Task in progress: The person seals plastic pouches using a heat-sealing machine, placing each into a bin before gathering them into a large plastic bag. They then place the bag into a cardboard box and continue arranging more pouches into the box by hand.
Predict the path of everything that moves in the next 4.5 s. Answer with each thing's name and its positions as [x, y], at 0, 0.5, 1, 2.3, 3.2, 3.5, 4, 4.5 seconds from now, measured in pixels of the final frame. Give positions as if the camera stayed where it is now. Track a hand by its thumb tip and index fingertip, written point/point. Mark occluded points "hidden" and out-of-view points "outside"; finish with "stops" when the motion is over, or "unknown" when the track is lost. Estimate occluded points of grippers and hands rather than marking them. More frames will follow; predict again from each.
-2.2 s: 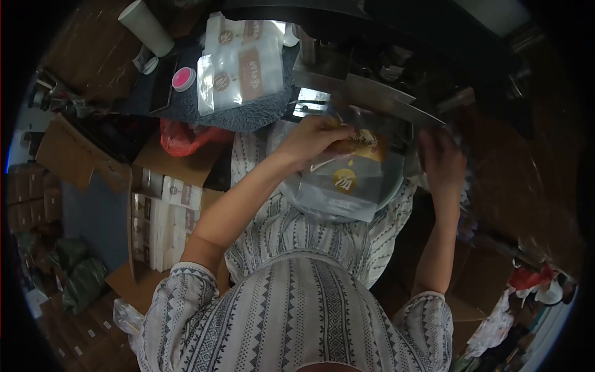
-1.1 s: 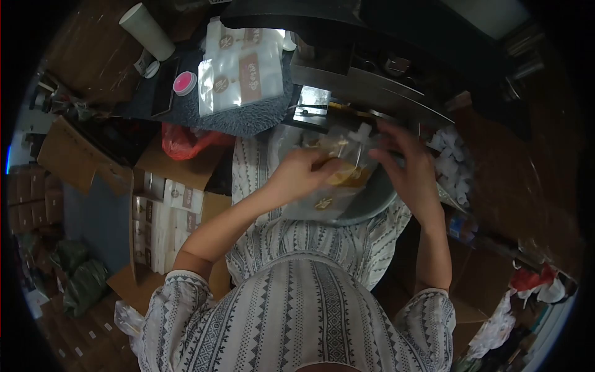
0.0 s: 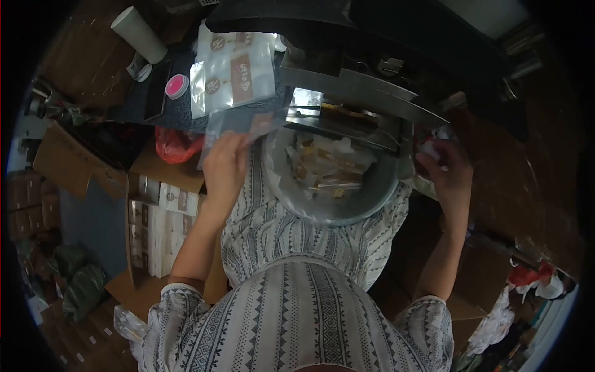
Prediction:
clear pouch with yellow label: [240, 128] [323, 170] [338, 164] hidden hidden hidden hidden hidden
clear pouch with yellow label: [233, 81] [233, 81] [232, 83] [338, 159] hidden hidden hidden hidden
clear pouch with yellow label: hidden hidden hidden [237, 98] [332, 171] [337, 167] [337, 167] hidden
clear pouch with yellow label: hidden hidden hidden hidden [232, 81] [232, 81] [249, 143] [325, 175]
white plastic spout: [429, 151] [353, 144] hidden hidden hidden hidden hidden hidden
white plastic spout: hidden hidden hidden hidden hidden hidden [397, 149] [347, 125]
left hand: [247, 145]/[250, 135] [316, 172]/[316, 167] [270, 104]/[259, 91] [262, 113]/[253, 97] [327, 156]/[326, 159] [295, 105]/[281, 92] [246, 153]/[249, 145] [322, 163]/[324, 163]
right hand: [421, 158]/[428, 145] [353, 165]/[358, 138] [422, 148]/[424, 142] [428, 163]/[428, 153] [377, 155]/[378, 129] [425, 155]/[427, 148] [396, 159]/[402, 144] [368, 153]/[371, 130]

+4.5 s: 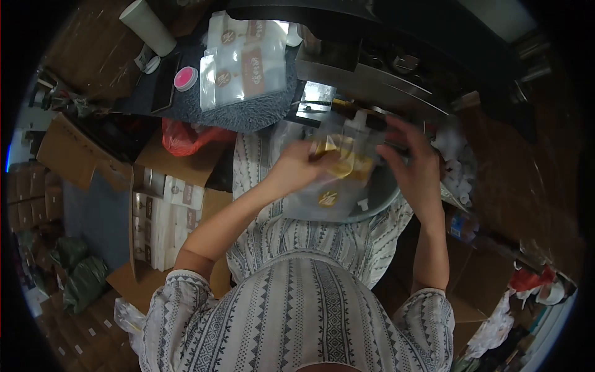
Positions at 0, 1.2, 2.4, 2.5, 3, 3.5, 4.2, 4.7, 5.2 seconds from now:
clear pouch with yellow label: [244, 74] [310, 154] [340, 147] [340, 147] hidden hidden hidden hidden hidden
clear pouch with yellow label: hidden [243, 73] [240, 85] [244, 99] [280, 143] [339, 177] [345, 164] [345, 164] hidden
clear pouch with yellow label: hidden hidden hidden hidden [238, 84] [238, 84] [238, 84] [282, 140] [345, 159]
white plastic spout: hidden [356, 161] [362, 115] [362, 115] hidden hidden hidden hidden hidden
white plastic spout: hidden hidden hidden [432, 153] [338, 152] [371, 165] hidden hidden hidden
left hand: [332, 159]/[333, 159] [305, 169]/[307, 163] [260, 122]/[252, 96] [255, 130]/[255, 108] [279, 160]/[281, 154] [331, 182]/[331, 176] [284, 98]/[269, 81] [271, 152]/[272, 143] [348, 133]/[346, 145]
right hand: [379, 150]/[382, 127] [356, 167]/[355, 144] [442, 160]/[440, 147] [429, 158]/[428, 144] [342, 158]/[341, 138] [366, 177]/[364, 158] [446, 159]/[448, 147] [378, 154]/[380, 137] [408, 155]/[416, 135]

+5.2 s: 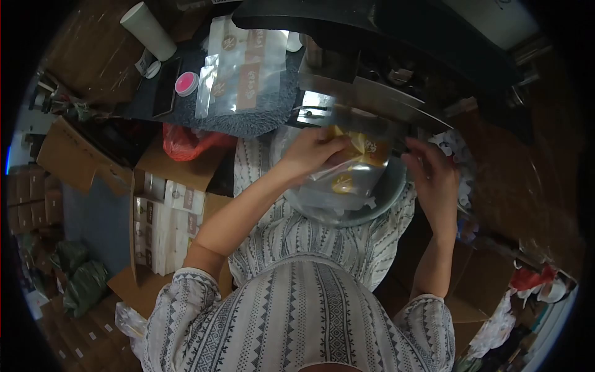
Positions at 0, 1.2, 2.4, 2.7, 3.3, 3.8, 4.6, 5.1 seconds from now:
clear pouch with yellow label: [240, 88] [344, 169] hidden hidden hidden hidden hidden hidden
clear pouch with yellow label: hidden [243, 74] [331, 170] [346, 167] [349, 162] [349, 162] hidden hidden
clear pouch with yellow label: hidden [247, 44] [247, 44] [247, 44] [245, 78] [253, 132] [347, 165] [347, 165]
clear pouch with yellow label: hidden hidden hidden hidden hidden [244, 80] [244, 80] [259, 140]
left hand: [348, 137]/[346, 150] [345, 149]/[343, 152] [325, 167]/[326, 164] [343, 136]/[343, 147] [272, 77]/[256, 58] [251, 147]/[254, 137] [319, 117]/[313, 114] [256, 147]/[259, 141]
right hand: [407, 158]/[415, 139] [385, 157]/[391, 130] [367, 155]/[367, 131] [440, 170]/[446, 160] [443, 164]/[442, 156] [390, 158]/[400, 154] [443, 171]/[448, 165] [409, 154]/[412, 146]

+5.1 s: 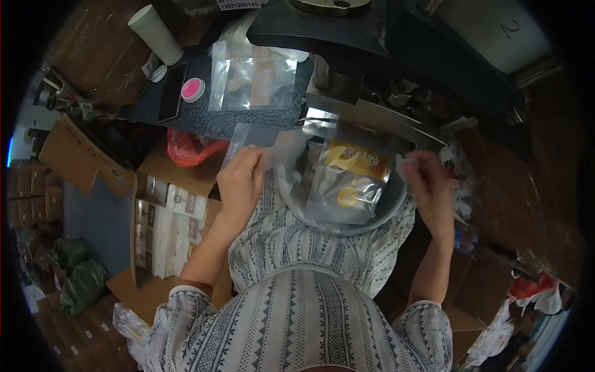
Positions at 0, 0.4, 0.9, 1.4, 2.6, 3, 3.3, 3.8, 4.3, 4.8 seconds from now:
clear pouch with yellow label: [265, 151] [314, 169] [349, 174] [349, 174] hidden hidden hidden hidden hidden hidden
clear pouch with yellow label: [253, 84] [253, 84] [253, 84] [246, 122] [353, 181] [347, 182] [333, 192] [334, 211] hidden hidden
large clear plastic bag of pouches: [338, 199] [338, 199] [338, 199] [338, 199] [338, 199] [338, 199] [338, 199] [337, 211] [315, 209] [322, 205]
white plastic spout: [404, 165] [353, 169] hidden hidden hidden hidden hidden hidden hidden hidden
left hand: [261, 157]/[265, 151] [312, 191]/[312, 184] [319, 126]/[310, 119] [259, 145]/[262, 129] [345, 149]/[346, 160] [286, 184]/[273, 185] [284, 181]/[283, 186] [283, 202]/[292, 195] [190, 208]/[201, 202] [341, 224]/[341, 188]
right hand: [410, 167]/[414, 160] [357, 177]/[354, 157] [446, 165]/[451, 151] [439, 161]/[442, 150] [388, 198]/[390, 182] [380, 190]/[375, 180] [349, 193]/[348, 201] [392, 181]/[412, 179] [407, 203]/[409, 195] [326, 234]/[325, 229]

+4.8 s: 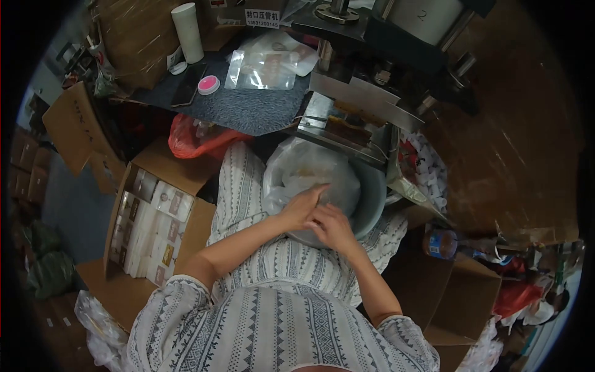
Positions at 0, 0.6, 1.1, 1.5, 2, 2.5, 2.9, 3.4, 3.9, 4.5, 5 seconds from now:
large clear plastic bag of pouches: [311, 184] [316, 181] [318, 180] [318, 185] [317, 183] [317, 185] [313, 187] [301, 227] [113, 298] [108, 337] hidden
left hand: [325, 218]/[327, 183] [319, 183]/[321, 183] [322, 180]/[336, 168] [315, 186]/[318, 181] [322, 175]/[325, 178] [319, 180]/[321, 174] [327, 195]/[325, 187] [346, 207]/[330, 202] [85, 246]/[87, 232] [108, 349]/[107, 354] [112, 329]/[105, 328]
right hand: [311, 221]/[311, 217] [319, 193]/[320, 193] [331, 180]/[325, 177] [348, 186]/[345, 188] [328, 176]/[329, 179] [327, 171]/[321, 175] [339, 183]/[338, 186] [368, 188]/[354, 191] [271, 244]/[261, 272] [208, 210]/[210, 217] [203, 218]/[206, 220]

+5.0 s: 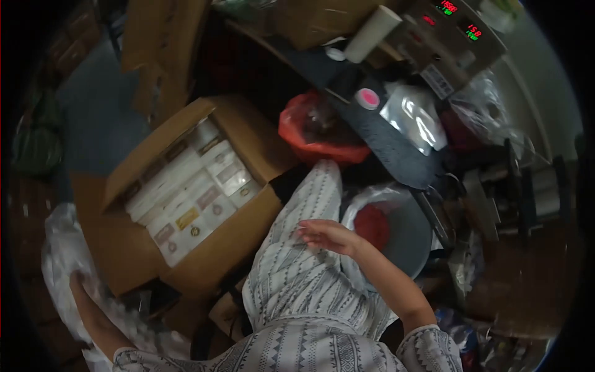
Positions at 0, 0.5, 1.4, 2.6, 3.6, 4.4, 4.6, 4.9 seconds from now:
small stack of clear pouches: [414, 118] [415, 118] [399, 129] [406, 120] stops
white pouch with brown label: [428, 125] [428, 125] [428, 119] [421, 97] [426, 120] stops
left hand: [75, 261]/[68, 256] [392, 103]/[387, 93] [405, 149]/[406, 128] [420, 138]/[417, 120] [361, 202]/[364, 197] [354, 199]/[352, 201] [357, 196]/[357, 199] [352, 179]/[350, 178]
right hand: [308, 224]/[300, 224] [440, 133]/[431, 130] [411, 116]/[423, 110] [432, 109]/[433, 97] [394, 196]/[401, 182] [365, 265]/[374, 258] [370, 260]/[378, 254] [369, 259]/[377, 254]

